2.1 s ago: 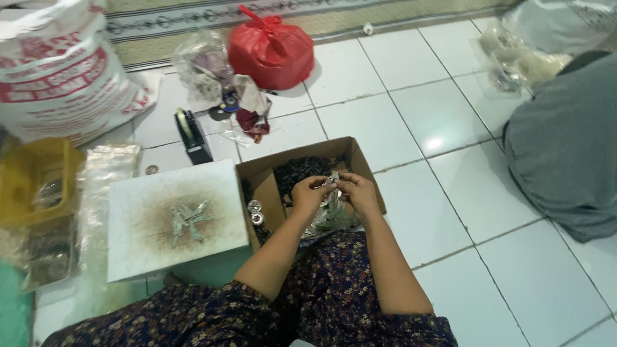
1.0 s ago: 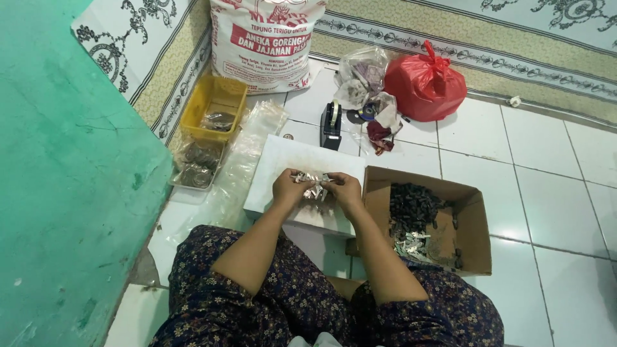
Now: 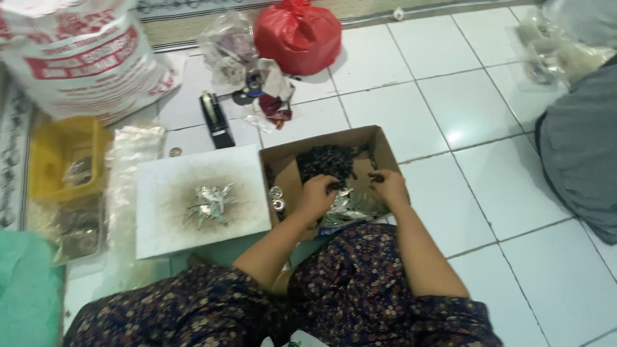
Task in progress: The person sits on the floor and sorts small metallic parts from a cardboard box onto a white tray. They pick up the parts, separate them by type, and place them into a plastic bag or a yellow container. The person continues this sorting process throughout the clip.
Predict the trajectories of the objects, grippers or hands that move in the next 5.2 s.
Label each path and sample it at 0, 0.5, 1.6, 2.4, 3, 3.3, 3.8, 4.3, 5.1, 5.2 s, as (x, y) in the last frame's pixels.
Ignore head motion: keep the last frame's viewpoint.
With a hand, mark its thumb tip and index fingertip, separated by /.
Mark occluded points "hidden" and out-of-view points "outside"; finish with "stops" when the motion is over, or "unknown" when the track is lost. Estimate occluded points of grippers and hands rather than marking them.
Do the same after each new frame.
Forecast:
bunch of flat silver metal parts: hidden hidden (359, 199) (357, 187) (361, 184) (352, 181) (268, 208) (188, 211) hidden hidden
left hand: (334, 193)/(337, 183) (348, 202)/(341, 196) (365, 209)/(355, 206) (360, 192)/(352, 184) (359, 183)/(351, 179) (352, 180)/(341, 175) (268, 207)/(259, 201) (183, 213)/(173, 207) (179, 210)/(173, 199) (192, 210)/(189, 199)
right hand: (372, 185)/(373, 175) (364, 201)/(366, 183) (361, 215)/(365, 205) (364, 189)/(367, 178) (363, 186)/(364, 174) (357, 182)/(360, 167) (274, 207)/(274, 187) (195, 210)/(196, 188) (261, 193)/(258, 178) (294, 196)/(292, 181)

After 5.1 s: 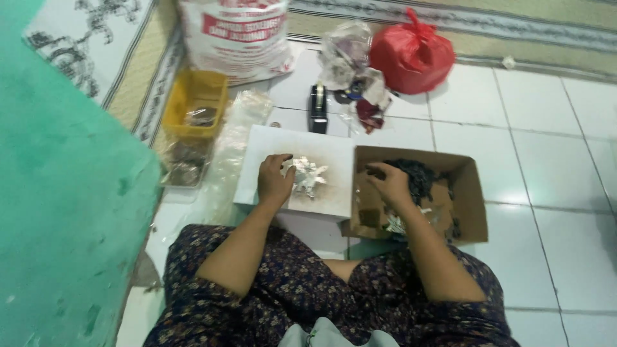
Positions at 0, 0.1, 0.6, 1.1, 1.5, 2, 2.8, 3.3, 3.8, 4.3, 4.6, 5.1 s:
bunch of flat silver metal parts: hidden hidden hidden hidden hidden hidden (429, 213) (437, 205) (430, 204) (348, 174) (298, 172) (297, 172)
left hand: (293, 169)/(290, 158) (304, 172)/(305, 162) (414, 223)/(419, 211) (412, 215)/(422, 204) (412, 218)/(415, 215) (419, 229)/(419, 229) (429, 219)/(422, 208) (442, 205)/(428, 199) (432, 202)/(422, 195) (350, 179)/(340, 171) (296, 177)/(289, 168) (280, 170)/(275, 156)
right hand: (368, 178)/(369, 164) (400, 190)/(400, 176) (443, 219)/(447, 211) (447, 223)/(444, 204) (441, 235)/(441, 226) (428, 241)/(430, 234) (438, 214)/(438, 210) (444, 206)/(445, 198) (436, 205)/(440, 196) (355, 178)/(361, 163) (302, 174)/(305, 156) (318, 173)/(314, 161)

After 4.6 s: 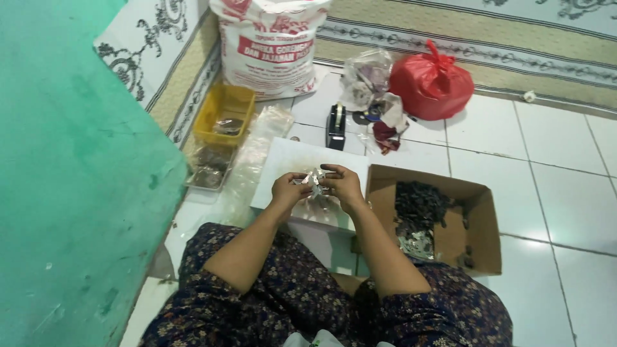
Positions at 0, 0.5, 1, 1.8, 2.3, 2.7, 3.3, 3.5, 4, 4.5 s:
bunch of flat silver metal parts: hidden hidden hidden hidden hidden (439, 253) (450, 228) (449, 230) stops
left hand: (312, 185)/(305, 177) (297, 177)/(293, 164) (365, 194)/(370, 183) (431, 248)/(432, 246) (434, 257)/(429, 258) (436, 259)/(432, 258) (467, 236)/(450, 226) (457, 231)/(443, 224) (435, 223)/(430, 221) (458, 231)/(440, 226)
right hand: (318, 183)/(322, 166) (334, 184)/(330, 172) (455, 214)/(455, 204) (456, 252)/(451, 254) (450, 264)/(449, 261) (448, 261)/(443, 260) (452, 229)/(451, 230) (457, 228)/(454, 229) (454, 232)/(453, 230) (449, 235)/(452, 231)

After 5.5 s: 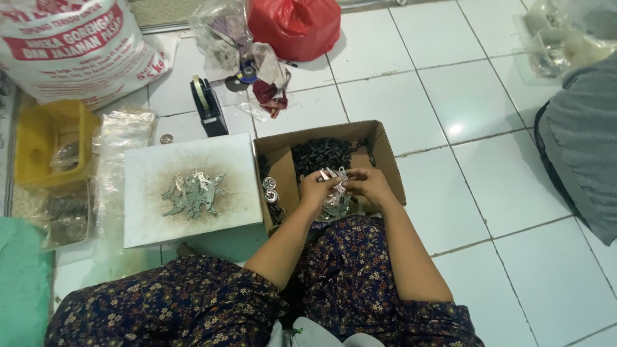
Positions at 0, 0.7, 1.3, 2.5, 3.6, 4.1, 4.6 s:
bunch of flat silver metal parts: (335, 180) (206, 184) (191, 185) hidden hidden hidden hidden
left hand: (342, 177)/(332, 176) (203, 188)/(183, 165) (157, 177)/(152, 171) (322, 202)/(321, 196) (321, 193)/(322, 194) (321, 196)/(314, 187) (319, 200)/(316, 193)
right hand: (342, 185)/(346, 174) (212, 190)/(217, 176) (211, 180)/(213, 165) (339, 200)/(344, 192) (363, 190)/(361, 193) (364, 192)/(362, 192) (355, 189)/(356, 182)

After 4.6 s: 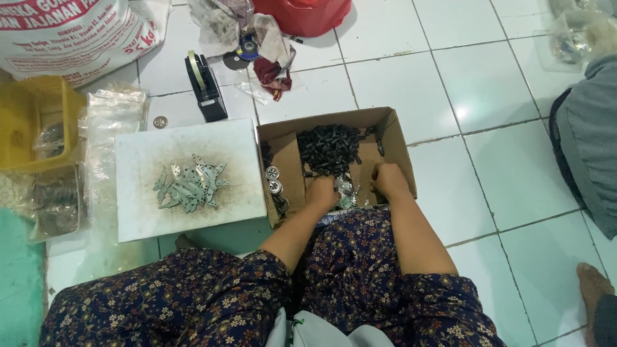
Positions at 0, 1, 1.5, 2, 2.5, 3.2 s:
bunch of flat silver metal parts: hidden (342, 174) (342, 172) (273, 186) (187, 186) hidden
left hand: (337, 193)/(332, 185) (344, 178)/(328, 172) (347, 176)/(339, 172) (260, 182)/(268, 177) (159, 175)/(169, 171) (242, 177)/(241, 167)
right hand: (375, 183)/(375, 175) (367, 170)/(369, 163) (349, 171)/(352, 160) (279, 184)/(284, 165) (193, 186)/(194, 168) (343, 169)/(346, 154)

